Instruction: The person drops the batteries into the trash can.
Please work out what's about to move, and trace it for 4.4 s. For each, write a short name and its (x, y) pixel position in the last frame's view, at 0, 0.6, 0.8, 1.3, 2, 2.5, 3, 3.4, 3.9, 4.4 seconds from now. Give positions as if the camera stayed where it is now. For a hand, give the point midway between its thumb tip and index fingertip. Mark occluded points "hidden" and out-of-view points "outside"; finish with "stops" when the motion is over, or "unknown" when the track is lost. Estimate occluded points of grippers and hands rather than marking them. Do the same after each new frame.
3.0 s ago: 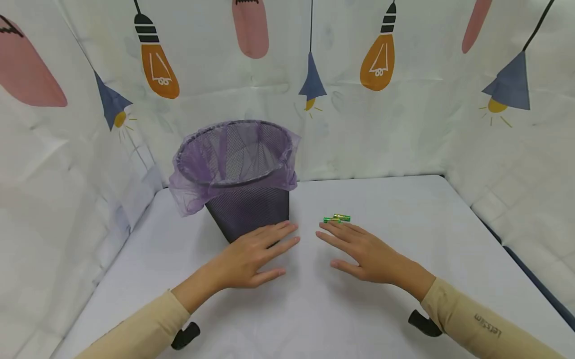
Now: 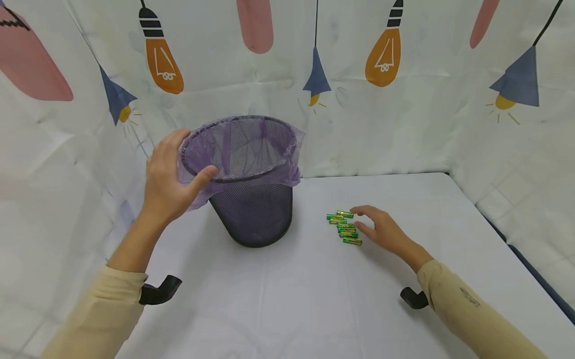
green and gold battery: (345, 213) (345, 213) (345, 213) (345, 213) (344, 212) (343, 212) (344, 211) (348, 209) (343, 202) (337, 187)
right hand: (345, 221) (342, 214) (342, 213) (340, 212) (337, 214) (335, 214) (336, 213) (338, 211) (335, 203) (329, 188)

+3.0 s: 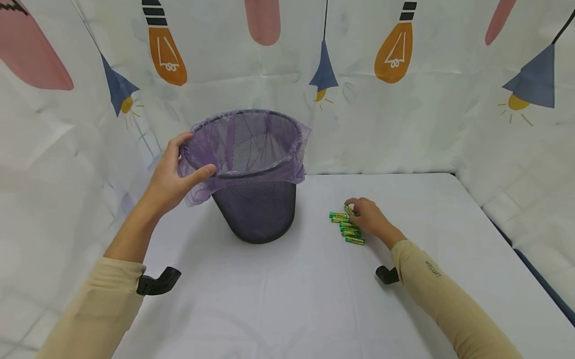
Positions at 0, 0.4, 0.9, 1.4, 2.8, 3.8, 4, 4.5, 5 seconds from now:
green and gold battery: (349, 210) (352, 208) (348, 201) (343, 186) (325, 152) (311, 145) (311, 145) (309, 145) (304, 141)
right hand: (340, 212) (342, 210) (339, 202) (334, 187) (316, 151) (304, 145) (301, 145) (300, 145) (294, 140)

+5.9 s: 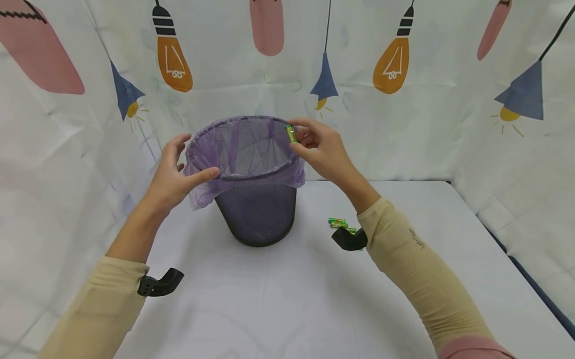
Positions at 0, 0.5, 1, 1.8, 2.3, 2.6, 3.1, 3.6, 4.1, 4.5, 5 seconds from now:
green and gold battery: (291, 134) (286, 132) (277, 129) hidden hidden hidden hidden hidden hidden hidden hidden
right hand: (282, 134) (275, 131) (266, 129) (269, 124) (293, 124) (307, 132) (324, 150) (329, 175) (331, 192) (332, 205) (329, 220)

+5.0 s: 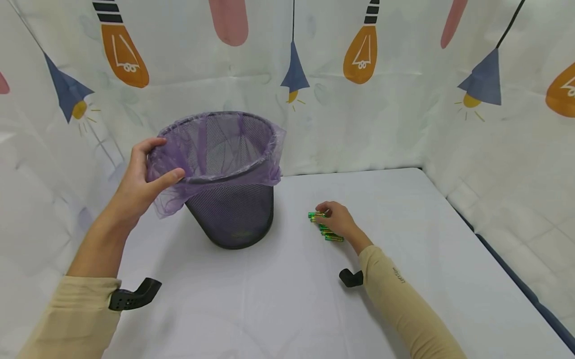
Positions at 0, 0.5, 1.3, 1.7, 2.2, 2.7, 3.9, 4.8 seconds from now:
green and gold battery: (316, 214) (318, 215) (319, 212) (317, 206) (309, 200) (306, 199) (302, 197) (300, 183)
right hand: (308, 215) (308, 218) (309, 213) (307, 207) (301, 199) (299, 193) (292, 198) (291, 184)

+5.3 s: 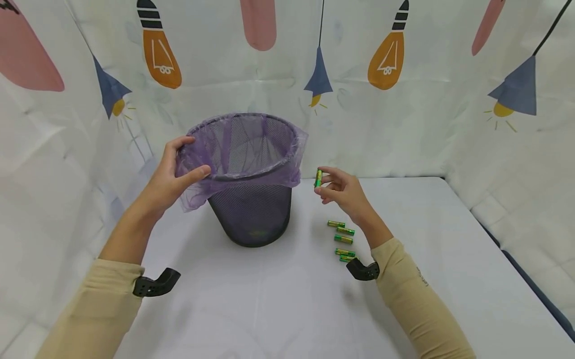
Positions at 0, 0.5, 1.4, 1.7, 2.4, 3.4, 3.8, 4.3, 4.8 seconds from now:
green and gold battery: (318, 178) (321, 169) (314, 150) (307, 144) (293, 137) (284, 130) (268, 161) hidden hidden
right hand: (309, 179) (312, 170) (305, 152) (298, 145) (282, 138) (272, 130) (269, 130) (282, 131) (292, 138)

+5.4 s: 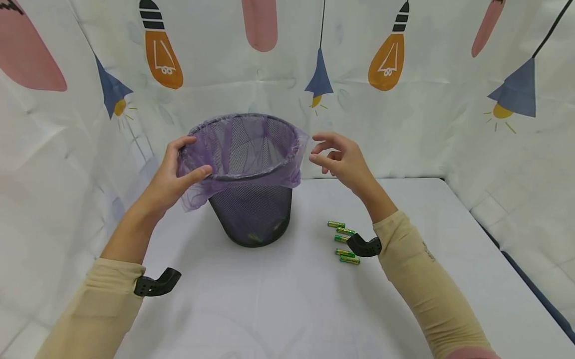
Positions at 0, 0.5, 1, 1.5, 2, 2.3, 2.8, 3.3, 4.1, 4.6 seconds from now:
right hand: (303, 148) (310, 158) (317, 169) (321, 176) (325, 187) (327, 195) (331, 208) (330, 219) (328, 221) (327, 225)

